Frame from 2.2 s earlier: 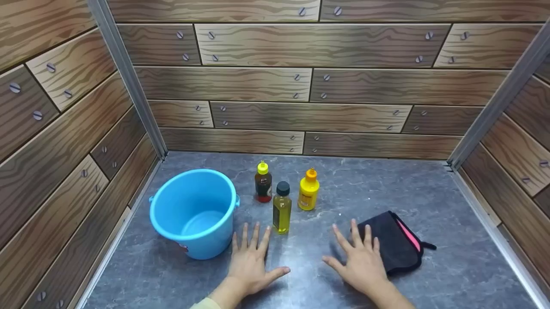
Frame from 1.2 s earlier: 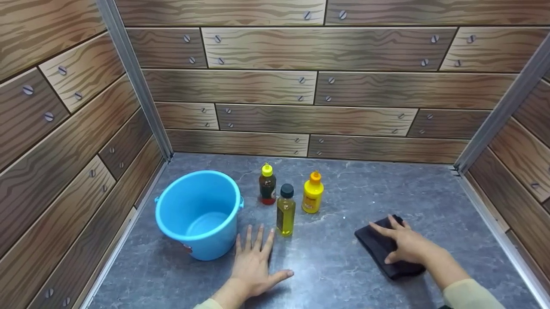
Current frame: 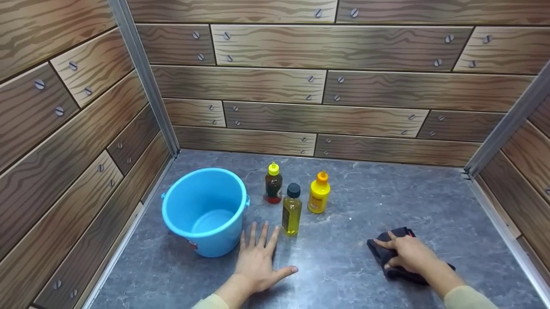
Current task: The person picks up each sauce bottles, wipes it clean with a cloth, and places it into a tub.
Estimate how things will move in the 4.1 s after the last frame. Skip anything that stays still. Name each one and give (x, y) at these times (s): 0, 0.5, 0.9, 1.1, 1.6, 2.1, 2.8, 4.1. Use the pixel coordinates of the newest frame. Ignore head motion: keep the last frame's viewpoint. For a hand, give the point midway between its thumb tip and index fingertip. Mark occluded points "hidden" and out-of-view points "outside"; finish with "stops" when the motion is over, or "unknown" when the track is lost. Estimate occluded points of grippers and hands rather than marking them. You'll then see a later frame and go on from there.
black and pink cloth: (399, 253) (395, 260) (384, 264) (376, 264) (357, 260) (344, 259) (334, 250) (315, 229)
olive oil bottle with black cap: (291, 212) (291, 212) (291, 212) (291, 212) (291, 212) (291, 213) (293, 215) (299, 223)
right hand: (383, 254) (390, 257) (380, 257) (374, 258) (356, 255) (345, 254) (338, 249) (320, 230)

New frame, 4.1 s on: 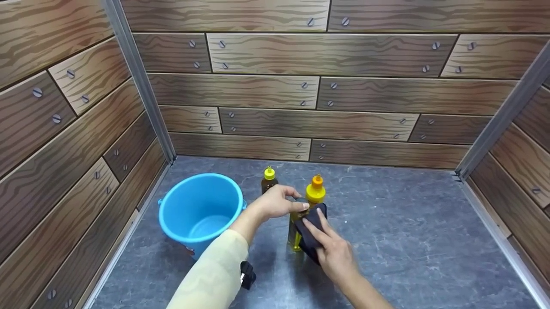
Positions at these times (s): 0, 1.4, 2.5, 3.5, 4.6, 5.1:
black and pink cloth: (311, 231) (302, 230) (306, 233) (308, 238) (315, 250) (320, 253)
right hand: (316, 233) (310, 234) (309, 242) (309, 246) (307, 258) (312, 260)

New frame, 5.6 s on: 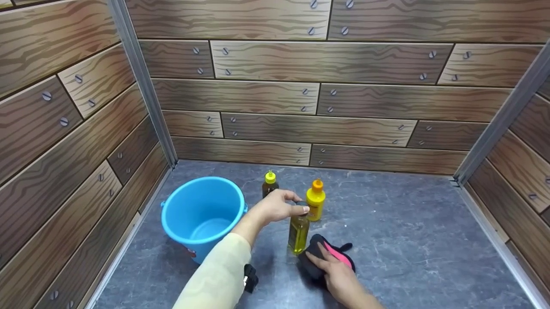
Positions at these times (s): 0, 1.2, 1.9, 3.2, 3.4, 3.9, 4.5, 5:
black and pink cloth: (324, 257) (310, 230) (304, 226) (303, 230) (303, 231) (303, 234) (305, 239) (306, 244)
right hand: (323, 263) (314, 237) (309, 234) (308, 240) (307, 241) (307, 243) (307, 248) (307, 252)

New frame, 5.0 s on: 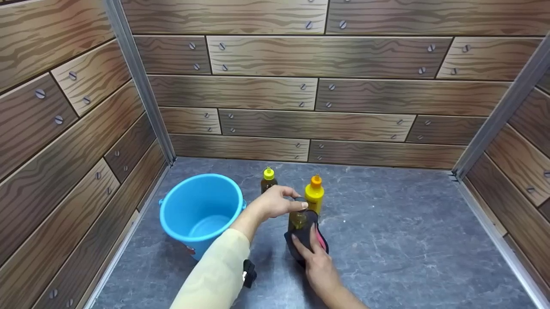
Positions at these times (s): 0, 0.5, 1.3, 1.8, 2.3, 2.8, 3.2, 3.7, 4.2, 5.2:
black and pink cloth: (305, 239) (310, 246) (331, 251) (347, 246) (346, 244) (346, 245) (343, 244) (327, 234) (316, 227) (310, 226)
olive oil bottle with black cap: (297, 222) (297, 225) (297, 227) (301, 228) (301, 229) (303, 229) (307, 229) (306, 229) (303, 230) (300, 231)
right hand: (306, 247) (305, 254) (323, 254) (353, 250) (354, 248) (353, 249) (351, 249) (333, 242) (323, 235) (316, 235)

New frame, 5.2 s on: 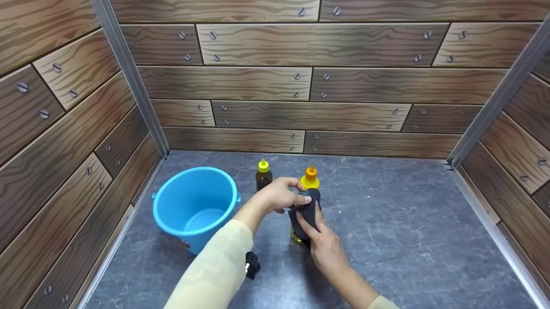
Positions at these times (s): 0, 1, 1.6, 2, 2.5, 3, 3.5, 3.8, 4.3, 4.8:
black and pink cloth: (305, 217) (306, 221) (309, 229) (311, 235) (315, 238) (320, 242) (333, 243) (331, 232) (318, 219) (309, 216)
right hand: (311, 226) (310, 235) (310, 240) (308, 244) (309, 249) (312, 251) (326, 246) (335, 239) (326, 230) (316, 224)

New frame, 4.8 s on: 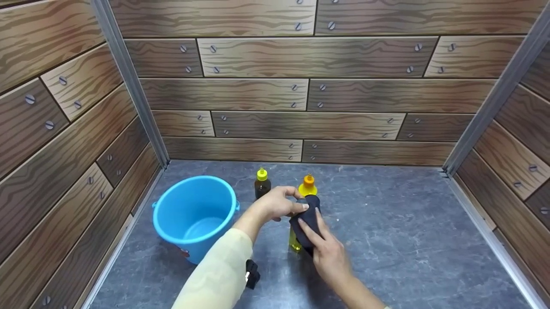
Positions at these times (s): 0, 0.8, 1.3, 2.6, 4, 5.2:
black and pink cloth: (307, 223) (302, 221) (303, 224) (307, 234) (315, 245) (337, 242)
right hand: (314, 232) (308, 232) (307, 235) (308, 246) (307, 257) (339, 247)

